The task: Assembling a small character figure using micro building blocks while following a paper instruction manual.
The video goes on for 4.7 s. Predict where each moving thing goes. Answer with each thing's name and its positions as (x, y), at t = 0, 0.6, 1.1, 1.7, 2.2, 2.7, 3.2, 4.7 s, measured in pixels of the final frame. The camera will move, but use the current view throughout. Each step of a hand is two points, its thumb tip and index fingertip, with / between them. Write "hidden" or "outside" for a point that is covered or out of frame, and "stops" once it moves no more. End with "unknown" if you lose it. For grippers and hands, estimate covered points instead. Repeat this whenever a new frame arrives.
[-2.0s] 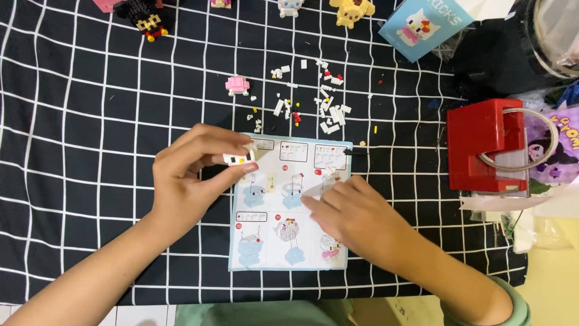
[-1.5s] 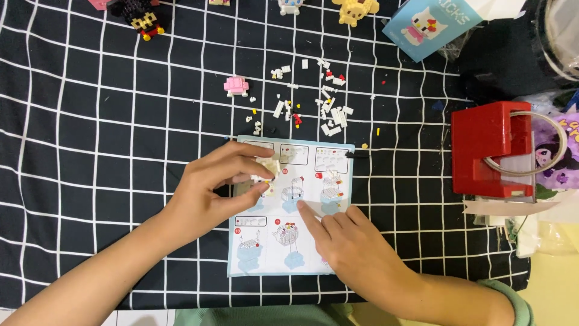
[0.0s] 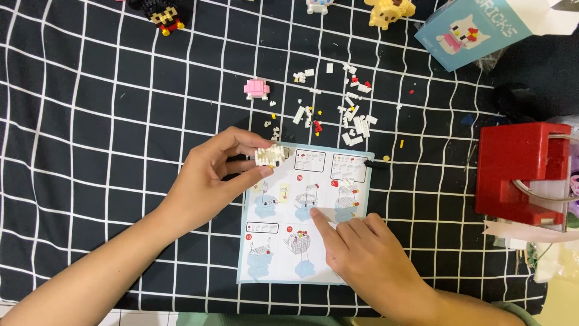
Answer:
right hand: (334, 231)/(317, 212) (333, 235)/(317, 211) (332, 234)/(316, 210) (332, 235)/(316, 210) (326, 240)/(296, 211) (321, 227)/(283, 204) stops

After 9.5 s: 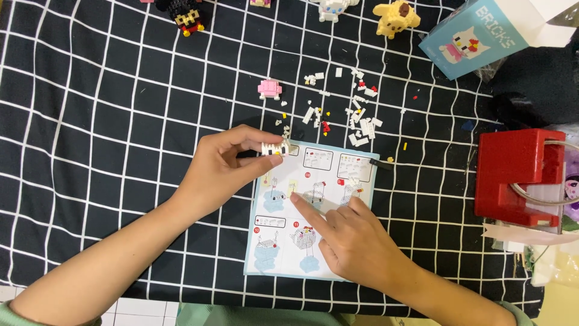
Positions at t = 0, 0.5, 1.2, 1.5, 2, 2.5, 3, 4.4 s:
white micro-block cat head: (274, 149) (272, 145) (253, 122) (248, 118) (254, 119) (274, 148) (283, 165) (312, 207)
left hand: (278, 162)/(282, 143) (276, 158)/(281, 141) (250, 133)/(254, 117) (245, 128)/(251, 112) (256, 136)/(246, 95) (277, 170)/(263, 118) (283, 185)/(273, 138) (316, 228)/(324, 180)
right hand: (329, 228)/(295, 197) (328, 229)/(296, 197) (328, 228)/(295, 199) (328, 228)/(294, 200) (328, 228)/(294, 200) (328, 229)/(294, 199) (328, 228)/(294, 198) (325, 223)/(319, 212)

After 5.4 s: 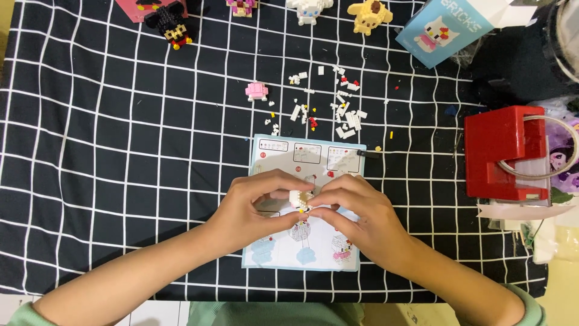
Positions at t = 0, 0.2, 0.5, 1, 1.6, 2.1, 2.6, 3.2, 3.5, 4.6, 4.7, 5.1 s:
white micro-block cat head: (301, 200) (301, 202) (301, 204) (301, 206) (286, 185) (272, 152) (278, 160) (283, 168) (286, 175) (302, 209) stops
left hand: (306, 220)/(311, 189) (303, 220)/(312, 192) (303, 221)/(311, 193) (301, 227)/(309, 194) (294, 209)/(297, 168) (278, 172)/(273, 134) (285, 179)/(282, 140) (290, 187)/(291, 150) (291, 196)/(292, 158) (301, 226)/(309, 193) stops
right hand: (315, 211)/(308, 201) (317, 216)/(310, 204) (316, 219)/(309, 206) (345, 200)/(339, 187) (341, 191)/(335, 190) (369, 146)/(361, 139) (362, 134)/(350, 129) (357, 139)/(352, 136) (360, 139)/(358, 136) (305, 227)/(312, 211) (306, 228)/(313, 211) (317, 218)/(313, 212)

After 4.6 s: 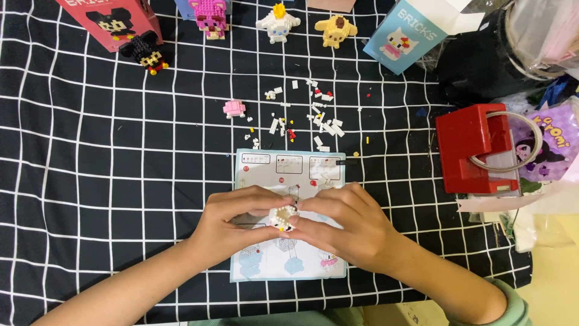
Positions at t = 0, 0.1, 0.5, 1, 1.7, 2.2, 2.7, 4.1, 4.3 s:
white micro-block cat head: (283, 218) (283, 218) (282, 217) (283, 216) (280, 215) (279, 230) (279, 228) (275, 217) (275, 217)
left hand: (284, 236)/(288, 202) (285, 237)/(288, 202) (286, 239)/(289, 201) (288, 233)/(293, 198) (287, 237)/(288, 204) (288, 252)/(285, 225) (289, 249)/(280, 226) (288, 229)/(285, 213) (288, 228)/(285, 213)
right hand: (288, 236)/(291, 220) (289, 236)/(292, 220) (299, 226)/(293, 221) (294, 225)/(291, 218) (292, 230)/(291, 219) (289, 241)/(291, 228) (293, 239)/(288, 225) (290, 219)/(290, 211) (290, 219)/(294, 219)

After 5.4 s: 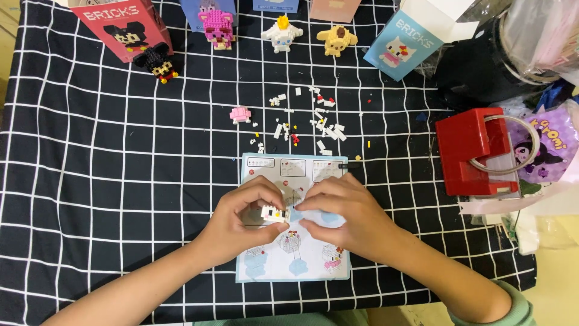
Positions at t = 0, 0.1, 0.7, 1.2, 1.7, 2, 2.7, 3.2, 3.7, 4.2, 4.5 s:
white micro-block cat head: (275, 214) (277, 215) (283, 223) (273, 208) (271, 198) (270, 202) (275, 203) (277, 212) (277, 214) (276, 210) (276, 208)
paper instruction sheet: (294, 216) (294, 216) (294, 216) (294, 216) (293, 217) (287, 208) stops
left hand: (289, 225)/(286, 211) (291, 227)/(288, 214) (295, 235)/(294, 220) (284, 218)/(282, 205) (283, 211)/(280, 192) (283, 214)/(280, 199) (285, 213)/(282, 199) (291, 222)/(285, 208) (291, 223)/(282, 210) (282, 215)/(286, 204) (280, 213)/(284, 202)
right hand: (304, 219)/(298, 212) (307, 216)/(300, 209) (298, 230)/(300, 221) (315, 207)/(307, 208) (303, 223)/(303, 227) (301, 217)/(295, 217) (296, 210)/(290, 206) (294, 211)/(288, 210) (293, 209)/(291, 211) (293, 208)/(290, 206) (294, 207)/(290, 205)

